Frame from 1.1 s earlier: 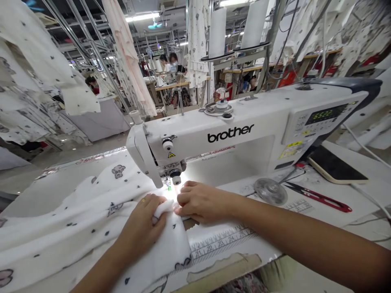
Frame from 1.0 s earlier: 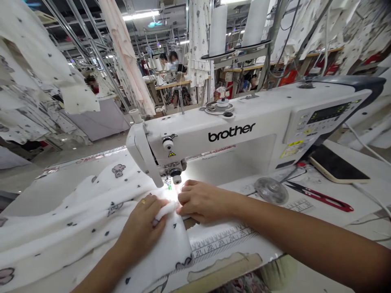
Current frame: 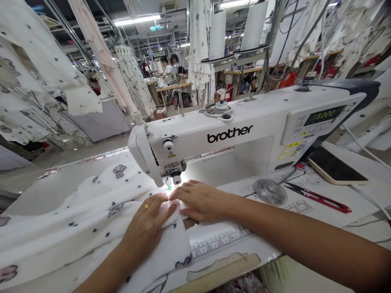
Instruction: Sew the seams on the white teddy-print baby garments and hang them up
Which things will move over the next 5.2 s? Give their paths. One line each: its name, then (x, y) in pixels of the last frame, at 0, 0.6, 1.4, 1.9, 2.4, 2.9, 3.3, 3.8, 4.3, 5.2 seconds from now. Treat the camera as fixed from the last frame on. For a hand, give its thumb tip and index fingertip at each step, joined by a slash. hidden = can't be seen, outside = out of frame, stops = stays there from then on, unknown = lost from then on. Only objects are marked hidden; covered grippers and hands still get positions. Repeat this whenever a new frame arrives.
white teddy-print baby garment: (90, 224) (91, 220) (91, 216) (92, 214) (92, 213) (87, 215) (87, 219) (85, 218) stops
left hand: (157, 215)/(177, 206) (155, 211)/(175, 203) (158, 204)/(175, 198) (160, 196)/(165, 199) (159, 201)/(171, 196) (143, 207)/(154, 200) (164, 224)/(172, 214) (162, 209)/(170, 206) (163, 207)/(173, 200) (164, 208)/(171, 211)
right hand: (180, 212)/(171, 203) (179, 207)/(179, 205) (178, 205)/(174, 197) (179, 200)/(177, 199) (178, 209)/(175, 207) (183, 224)/(173, 226) (188, 242)/(179, 244) (187, 251)/(172, 240) (184, 247)/(169, 235) (181, 218)/(179, 218)

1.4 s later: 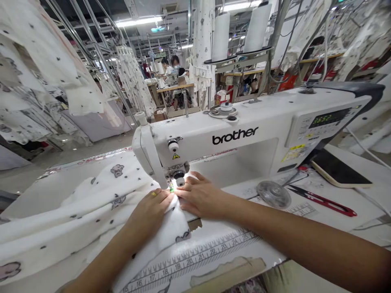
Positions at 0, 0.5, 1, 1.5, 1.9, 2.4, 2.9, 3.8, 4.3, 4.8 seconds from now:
white teddy-print baby garment: (92, 218) (93, 216) (93, 215) (88, 217) (89, 222) (86, 220) stops
left hand: (160, 206)/(177, 200) (162, 198)/(167, 200) (161, 203)/(173, 198) (145, 209)/(156, 202) (166, 227)/(175, 217) (164, 211)/(172, 208) (165, 209)/(175, 201) (167, 210)/(173, 214) (174, 218)/(180, 219) (166, 215)/(177, 211)
right hand: (180, 207)/(177, 199) (182, 203)/(179, 201) (181, 212)/(177, 209) (186, 227)/(176, 229) (191, 245)/(182, 248) (190, 255)/(174, 244) (187, 251)/(171, 238) (184, 221)/(182, 221) (185, 218)/(181, 216) (181, 217)/(180, 211)

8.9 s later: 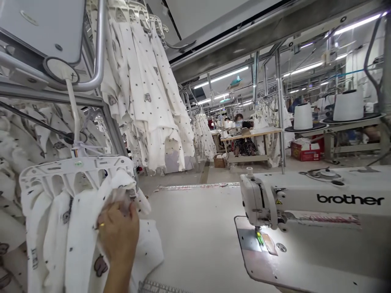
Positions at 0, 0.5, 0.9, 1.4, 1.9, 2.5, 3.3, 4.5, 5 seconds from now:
narrow white teddy-print fabric piece: (119, 203) (177, 221) (357, 275) (270, 249) (218, 261) (218, 244) (230, 253) (227, 243) (224, 242)

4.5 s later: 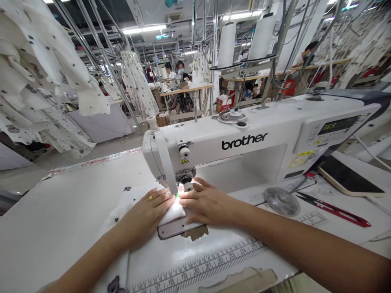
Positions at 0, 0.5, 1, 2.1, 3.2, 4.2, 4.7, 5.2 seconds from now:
narrow white teddy-print fabric piece: (134, 220) (130, 220) (132, 217) (126, 217) (110, 230) (112, 238) (112, 233) (116, 231)
left hand: (162, 212)/(179, 204) (160, 207)/(178, 202) (163, 208)/(180, 205) (160, 202)/(176, 194) (131, 187)/(132, 178) (162, 230)/(182, 217) (160, 214)/(181, 203) (165, 213)/(182, 202)
right hand: (186, 222)/(181, 208) (186, 214)/(181, 204) (186, 218)/(179, 206) (185, 212)/(181, 200) (184, 216)/(182, 207) (188, 240)/(187, 232) (183, 224)/(181, 209) (185, 229)/(183, 216)

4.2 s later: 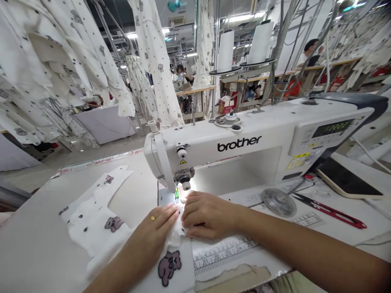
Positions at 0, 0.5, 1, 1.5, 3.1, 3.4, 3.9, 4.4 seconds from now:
narrow white teddy-print fabric piece: (116, 232) (116, 228) (120, 226) (120, 221) (119, 216) (118, 216) (119, 221) (149, 240)
left hand: (163, 226)/(181, 215) (160, 212)/(181, 202) (165, 211)/(182, 201) (161, 205)/(178, 198) (160, 205)/(178, 194) (161, 206)/(178, 195) (84, 229)/(87, 227) (149, 266)/(157, 256)
right hand: (186, 237)/(185, 229) (182, 221)/(181, 208) (184, 226)/(182, 214) (184, 223)/(182, 210) (184, 212)/(182, 204) (185, 208)/(184, 203) (179, 232)/(171, 214) (179, 251)/(172, 235)

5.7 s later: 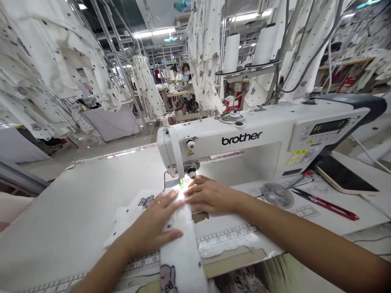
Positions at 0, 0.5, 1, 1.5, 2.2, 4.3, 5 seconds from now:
narrow white teddy-print fabric piece: (171, 232) (163, 229) (166, 232) (169, 227) (170, 214) (160, 232) (160, 232)
left hand: (179, 232)/(185, 201) (38, 269)/(15, 256) unknown
right hand: (192, 210)/(186, 206) (190, 207)/(184, 205) (191, 205)/(182, 205) (192, 203)/(183, 203) (190, 203)/(184, 203) (180, 276)/(164, 257) outside/(129, 281)

